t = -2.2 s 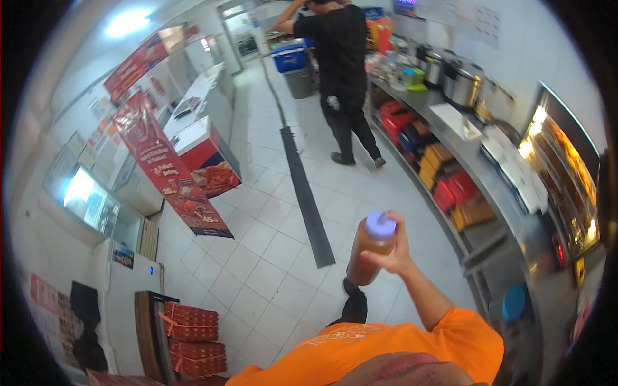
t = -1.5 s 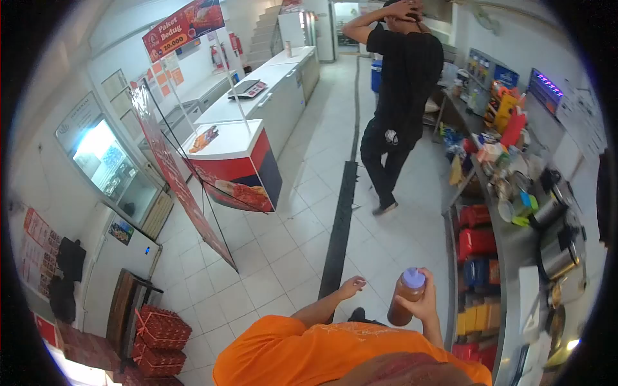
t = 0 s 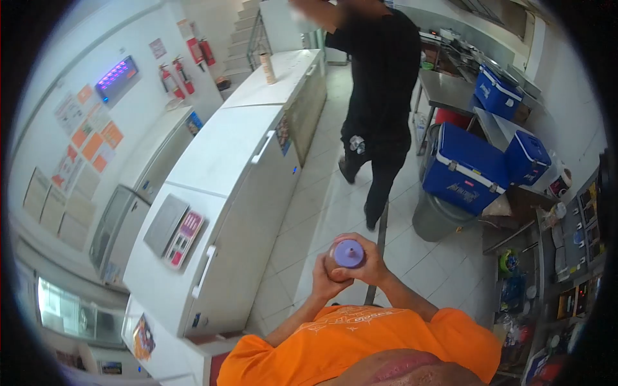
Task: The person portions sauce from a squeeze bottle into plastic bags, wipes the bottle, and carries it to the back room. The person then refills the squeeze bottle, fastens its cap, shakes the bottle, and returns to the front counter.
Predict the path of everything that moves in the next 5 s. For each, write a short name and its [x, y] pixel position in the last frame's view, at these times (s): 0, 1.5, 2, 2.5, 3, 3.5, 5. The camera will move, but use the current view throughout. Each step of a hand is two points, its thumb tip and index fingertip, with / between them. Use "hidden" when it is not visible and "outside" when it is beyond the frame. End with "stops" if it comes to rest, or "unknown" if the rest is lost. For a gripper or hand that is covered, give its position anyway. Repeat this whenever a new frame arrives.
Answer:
squeeze bottle of brown sauce: [342, 262] [349, 40] [320, 27] [312, 24] [334, 29] [366, 21] [358, 12]
purple nozzle cap: [349, 253] [350, 38] [319, 24] [309, 21] [331, 27] [368, 16] [359, 9]
left hand: [355, 277]/[336, 253] [352, 42]/[349, 39] [325, 28]/[319, 27] [316, 26]/[310, 24] [336, 30]/[331, 28] [367, 22]/[364, 20] [359, 12]/[358, 13]
right hand: [335, 277]/[339, 244] [359, 30]/[359, 31] [351, 33]/[352, 34] [368, 36]/[371, 38] [354, 21]/[354, 22] [366, 15]/[369, 16] [360, 9]/[359, 9]

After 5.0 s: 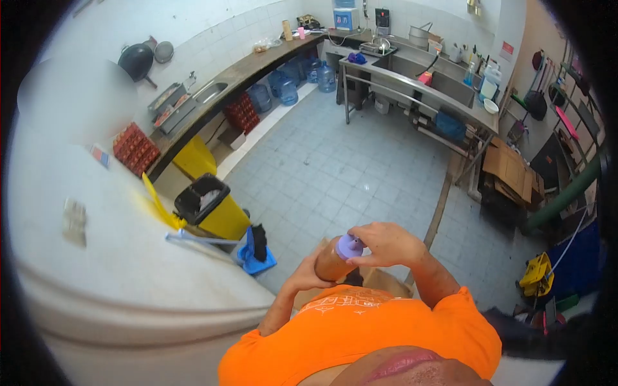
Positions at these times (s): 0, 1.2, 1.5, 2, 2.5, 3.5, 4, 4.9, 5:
squeeze bottle of brown sauce: [334, 262] [310, 57] [314, 42] [302, 32] [314, 22] [337, 22] stops
purple nozzle cap: [350, 246] [312, 42] [315, 29] [303, 23] [316, 11] [345, 13] [340, 13] stops
left hand: [335, 284]/[334, 250] [312, 60]/[307, 57] [312, 45]/[311, 41] [302, 34]/[299, 32] [313, 23]/[313, 23] [338, 24]/[334, 23] stops
right hand: [354, 266]/[351, 239] [312, 42]/[313, 41] [317, 30]/[314, 28] [303, 23]/[305, 23] [314, 13]/[317, 10] [343, 13]/[347, 12] [338, 13]/[341, 12] stops

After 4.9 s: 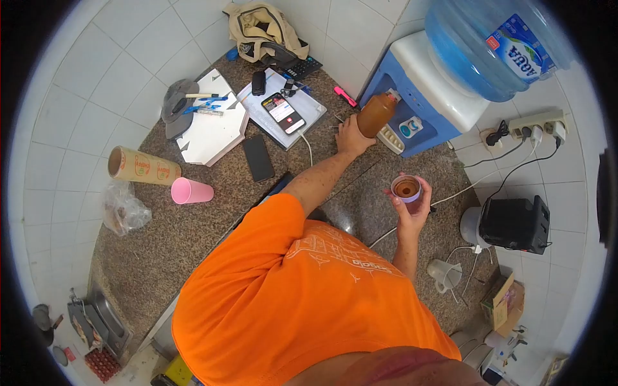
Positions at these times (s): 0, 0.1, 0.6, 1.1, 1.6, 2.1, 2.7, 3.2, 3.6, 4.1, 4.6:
squeeze bottle of brown sauce: [377, 115] [376, 115] [376, 115] [376, 115] [376, 115] [376, 116] [371, 122] [372, 129] [369, 166] [361, 172] [368, 172]
purple nozzle cap: [407, 188] [406, 189] [407, 191] [405, 193] [404, 194] [406, 196] [413, 202] [421, 194] [391, 167] [374, 164] [382, 164]
left hand: [373, 143]/[358, 118] [373, 143]/[357, 118] [374, 143]/[357, 118] [374, 143]/[358, 119] [374, 143]/[357, 119] [374, 143]/[358, 118] [371, 147]/[356, 122] [378, 154]/[361, 132] [370, 187]/[362, 155] [368, 191]/[359, 157] [383, 191]/[374, 158]
right hand: [395, 196]/[415, 177] [395, 197]/[415, 178] [392, 200]/[415, 181] [393, 201]/[414, 181] [392, 202]/[413, 182] [393, 204]/[415, 185] [401, 210]/[422, 192] [408, 202]/[429, 181] [387, 181]/[394, 155] [362, 167]/[362, 142] [370, 162]/[375, 144]

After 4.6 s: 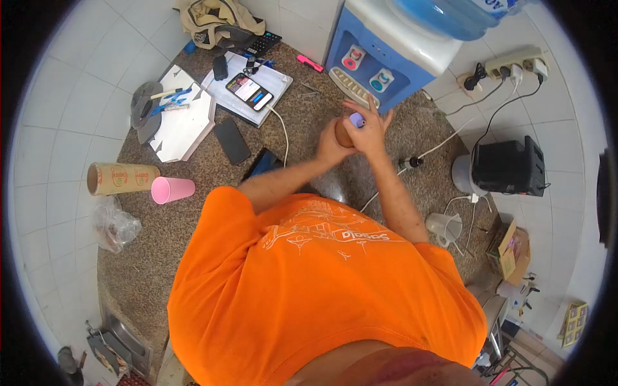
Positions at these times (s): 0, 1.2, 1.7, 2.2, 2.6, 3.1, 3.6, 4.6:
squeeze bottle of brown sauce: [345, 132] [360, 132] [368, 131] [368, 142] [395, 135] [403, 137] [347, 147] [119, 333]
purple nozzle cap: [356, 120] [374, 119] [378, 123] [380, 116] [433, 107] [451, 107] [387, 85] [94, 319]
left hand: [363, 149]/[348, 116] [374, 152]/[357, 119] [375, 144]/[365, 114] [361, 159]/[371, 131] [367, 130]/[374, 116] [349, 169]/[366, 136] [327, 204]/[332, 145] [153, 335]/[130, 309]
right hand: [344, 120]/[346, 101] [364, 117]/[366, 106] [362, 131]/[384, 118] [367, 139]/[388, 104] [417, 115]/[435, 99] [429, 119]/[456, 97] [354, 125]/[399, 69] [113, 350]/[83, 333]

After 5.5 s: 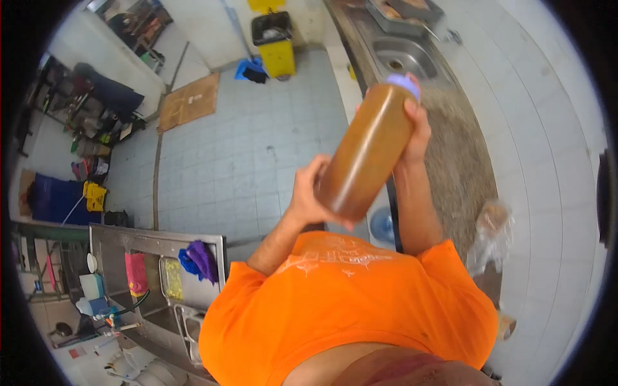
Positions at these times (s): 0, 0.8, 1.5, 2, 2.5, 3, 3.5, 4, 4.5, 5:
squeeze bottle of brown sauce: [367, 154] [178, 45] [141, 37] [129, 33] [130, 22] [134, 13] outside outside outside outside
purple nozzle cap: [403, 87] [181, 12] [138, 23] [128, 22] [130, 13] [135, 6] outside outside outside outside
left hand: [355, 223]/[342, 162] [186, 72]/[179, 58] [148, 43]/[139, 50] [129, 36]/[126, 39] [131, 23]/[127, 27] [135, 16]/[132, 18] outside outside outside outside
right hand: [411, 102]/[406, 75] [180, 16]/[184, 5] [141, 19]/[136, 25] [131, 21]/[131, 23] [131, 13]/[132, 15] [135, 5]/[137, 6] outside outside outside outside

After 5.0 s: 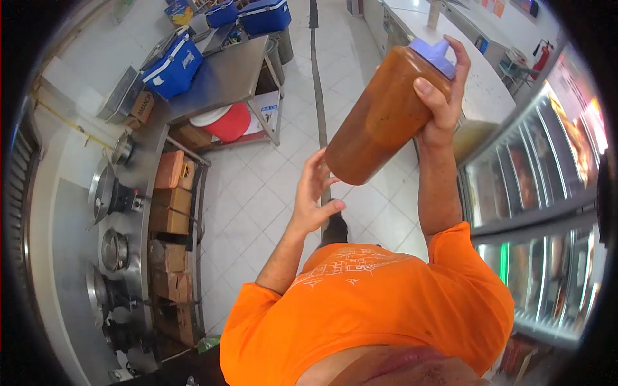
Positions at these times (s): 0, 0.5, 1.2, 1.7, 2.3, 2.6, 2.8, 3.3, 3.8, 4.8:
squeeze bottle of brown sauce: [388, 116] [371, 14] outside outside outside outside outside outside outside outside
purple nozzle cap: [434, 56] outside outside outside outside outside outside outside outside outside
left hand: [347, 204]/[323, 147] [318, 25]/[318, 23] [302, 70]/[300, 75] [324, 3]/[323, 5] [310, 11]/[309, 15] [307, 1]/[307, 3] outside outside outside outside
right hand: [422, 82]/[443, 41] outside outside outside outside outside outside outside outside outside

